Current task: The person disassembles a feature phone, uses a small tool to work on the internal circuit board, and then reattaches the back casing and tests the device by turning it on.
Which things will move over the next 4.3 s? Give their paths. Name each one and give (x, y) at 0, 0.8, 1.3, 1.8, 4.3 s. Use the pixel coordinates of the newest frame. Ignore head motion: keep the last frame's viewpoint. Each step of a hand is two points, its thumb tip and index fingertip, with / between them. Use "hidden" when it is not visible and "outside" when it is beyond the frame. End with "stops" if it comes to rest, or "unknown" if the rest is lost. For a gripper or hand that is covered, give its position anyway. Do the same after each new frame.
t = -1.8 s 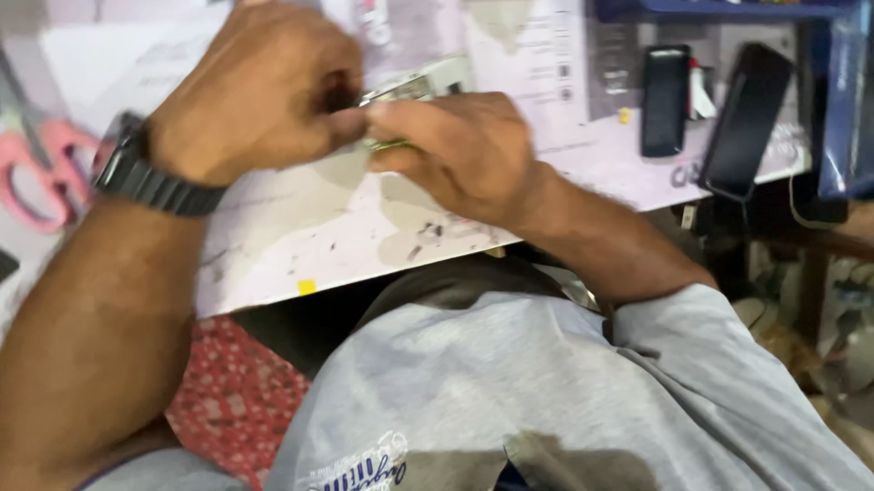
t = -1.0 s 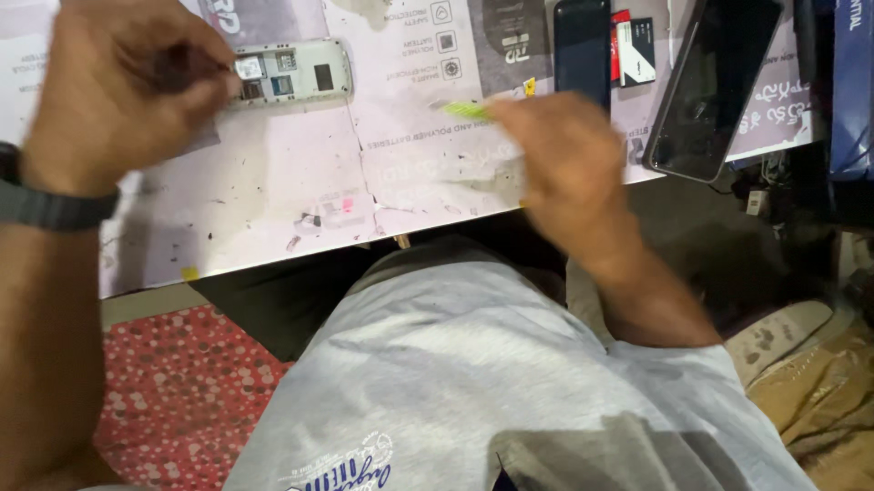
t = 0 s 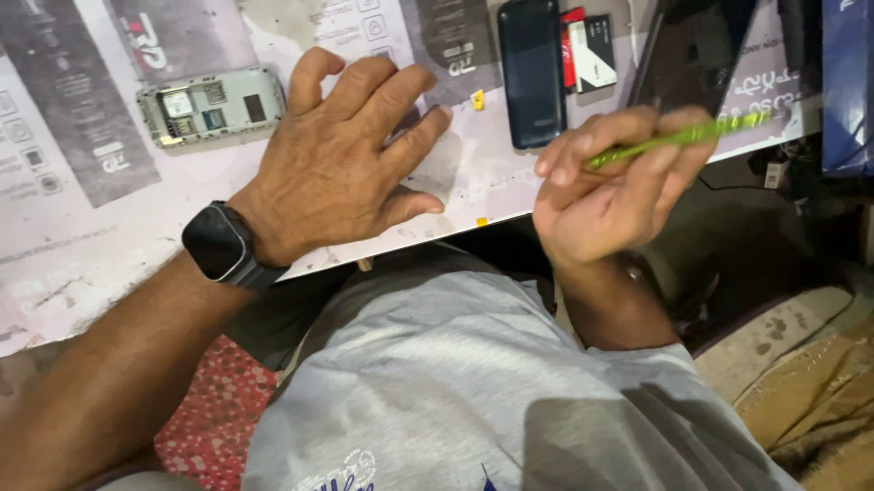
small green screwdriver: (676, 139) (571, 244) (546, 231) (614, 39) (498, 111)
dark blue phone back cover: (533, 72) (562, 99) (514, 100) (361, 113) (484, 2)
left hand: (439, 217)/(441, 114) (521, 143)/(505, 15) (501, 122)/(523, 50) (298, 58)/(341, 68) (194, 172)/(172, 214)
right hand: (672, 153)/(661, 119) (543, 243)/(575, 210) (526, 221)/(561, 204) (589, 59)/(629, 10) (475, 146)/(452, 140)

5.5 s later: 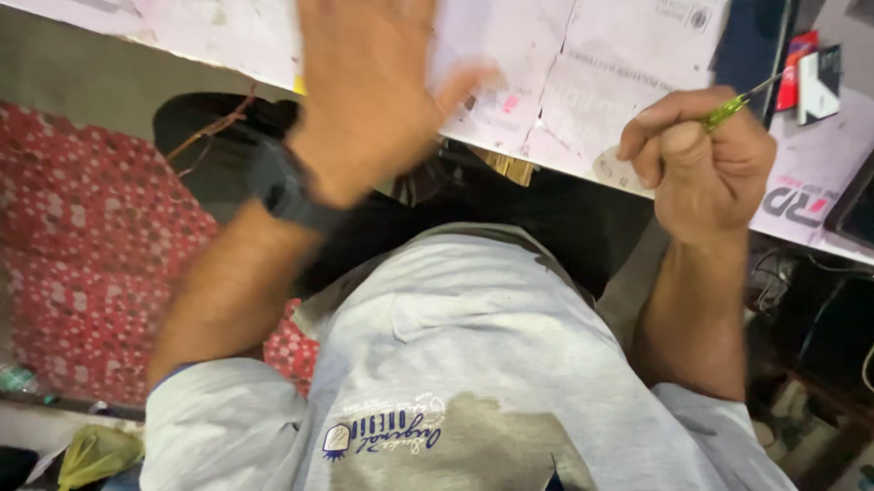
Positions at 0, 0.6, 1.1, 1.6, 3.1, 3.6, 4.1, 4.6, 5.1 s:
small green screwdriver: (727, 109) (720, 121) (712, 138) (687, 157) outside stops
left hand: (492, 77)/outside (485, 118)/outside outside outside unknown
right hand: (688, 133)/(648, 122) (695, 126)/(666, 124) (694, 133)/(666, 135) (691, 132)/(658, 141) outside outside outside (662, 57)/(701, 7) outside

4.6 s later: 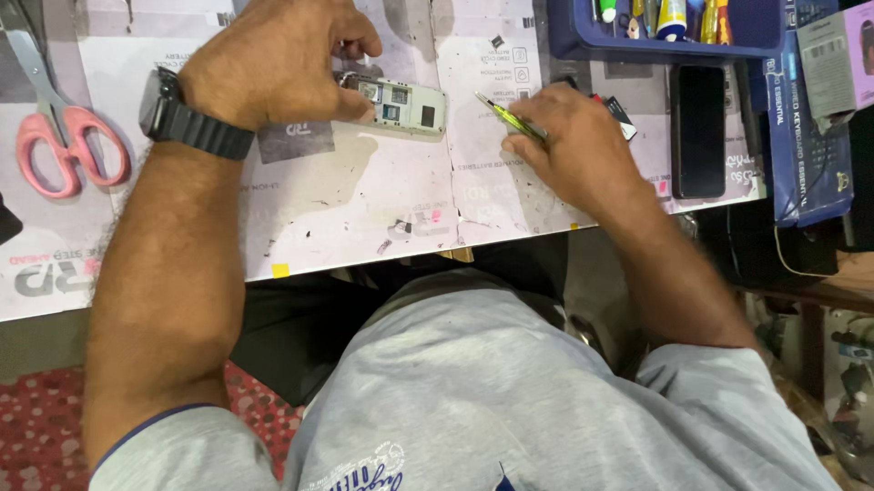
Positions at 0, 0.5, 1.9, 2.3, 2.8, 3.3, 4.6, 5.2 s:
feature phone with open back: (393, 106) (396, 112) (405, 125) (410, 122) (398, 118) (396, 115) (426, 72) (432, 94)
tiny dark memory card: (497, 42) (500, 43) (447, 134) (452, 122) (451, 130) (454, 119) (444, 70) (426, 84)
left hand: (362, 112)/(369, 49) (363, 126)/(360, 81) (368, 108)/(373, 95) (365, 97)/(379, 95) (374, 92)/(387, 69) (389, 88)/(387, 68) (395, 94)/(431, 60) (411, 107)/(445, 74)
right hand: (506, 146)/(513, 109) (502, 61)/(504, 47) (460, 138)/(456, 121) (461, 123)/(456, 83) (461, 121)/(458, 108) (463, 121)/(462, 103) (451, 77)/(446, 61) (435, 74)/(460, 42)

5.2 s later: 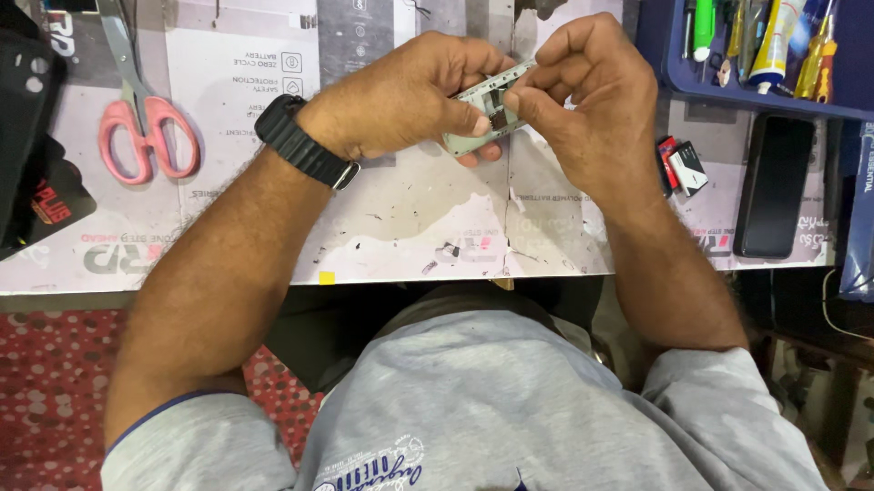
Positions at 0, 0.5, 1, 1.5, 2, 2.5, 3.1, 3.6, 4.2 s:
feature phone with open back: (497, 105) (493, 109) (490, 110) (492, 108) (495, 107) (496, 100) (510, 92) (495, 99) (496, 102)
left hand: (486, 123)/(527, 94) (484, 119)/(521, 96) (485, 122)/(516, 106) (485, 129)/(510, 114) (477, 129)/(500, 117) (476, 120)/(494, 113) (480, 102)/(533, 66) (492, 88)/(503, 87) (477, 90)/(496, 95)
right hand: (514, 92)/(548, 65) (510, 91)/(550, 70) (507, 93)/(549, 75) (505, 94)/(548, 77) (511, 94)/(550, 80) (510, 88)/(547, 83) (513, 71)/(544, 31) (492, 87)/(520, 62) (492, 100)/(512, 68)

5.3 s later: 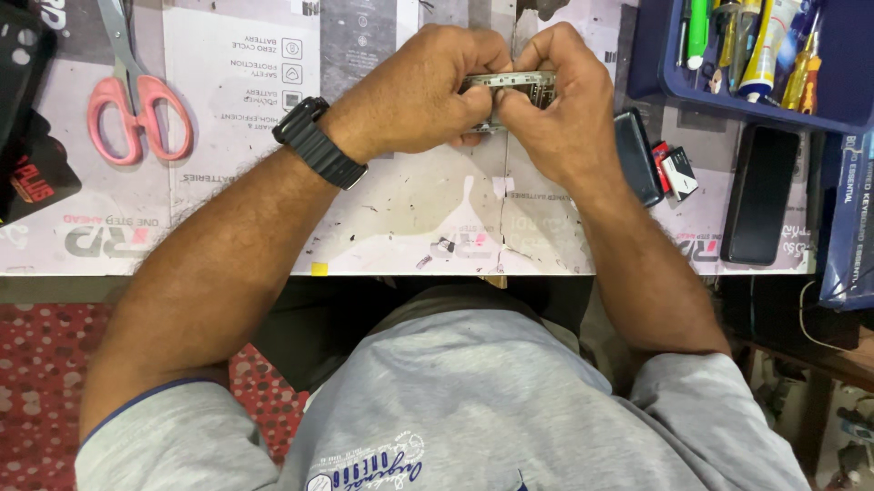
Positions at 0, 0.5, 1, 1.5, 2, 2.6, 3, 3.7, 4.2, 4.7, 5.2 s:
feature phone with open back: (505, 95) (504, 94) (502, 90) (503, 96) (503, 86) (496, 98) (498, 99) (500, 82) (510, 55) (503, 60) (498, 62)
left hand: (489, 87)/(494, 100) (492, 87)/(493, 97) (491, 85)/(493, 94) (492, 91)/(494, 94) (488, 84)/(487, 88) (488, 72)/(494, 87) (479, 77)/(499, 94) (474, 78)/(508, 40) (479, 88)/(514, 5) (470, 82)/(511, 11) (476, 103)/(509, 2)
right hand: (506, 90)/(528, 69) (505, 86)/(530, 73) (513, 86)/(528, 78) (503, 89)/(519, 78) (517, 85)/(524, 77) (524, 85)/(523, 67) (504, 89)/(521, 67) (545, 73)/(536, 41) (564, 56)/(556, 31) (566, 63)/(549, 36) (557, 71)/(538, 38)

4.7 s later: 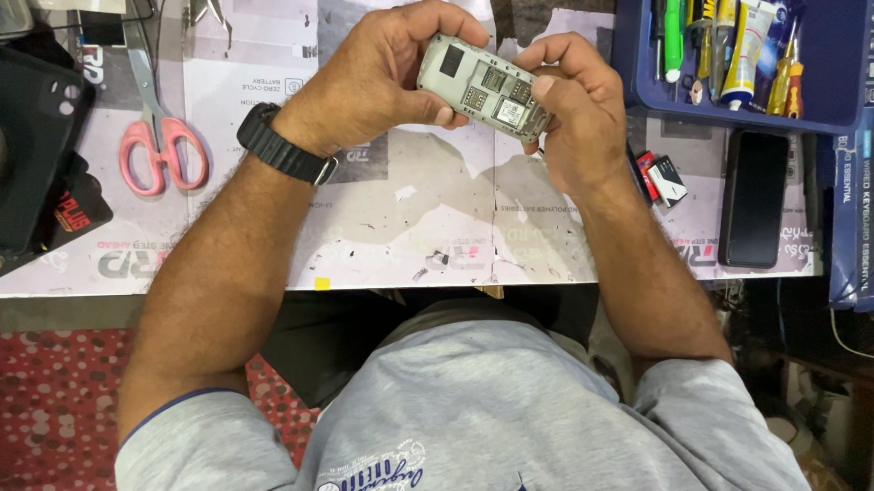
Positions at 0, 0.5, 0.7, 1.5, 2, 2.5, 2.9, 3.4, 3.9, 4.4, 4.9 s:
feature phone with open back: (483, 87) (478, 89) (478, 88) (474, 93) (485, 89) (496, 90) (494, 55) (497, 60) (502, 54) (496, 62) (482, 67)
left hand: (454, 108)/(484, 44) (460, 126)/(482, 37) (463, 131)/(484, 39) (464, 137)/(484, 46) (471, 122)/(482, 59) (474, 92)/(477, 62) (447, 17)/(457, 60) (442, 3)/(456, 59) (476, 63)/(460, 56) (459, 28)/(472, 71) (460, 26)/(452, 77)
right hand: (543, 85)/(525, 63) (535, 92)/(514, 65) (533, 92)/(514, 64) (533, 89)/(510, 65) (533, 91)/(510, 67) (554, 56)/(502, 76) (551, 54)/(480, 76) (545, 61)/(486, 75) (547, 61)/(497, 73) (543, 72)/(485, 78) (519, 84)/(470, 97)

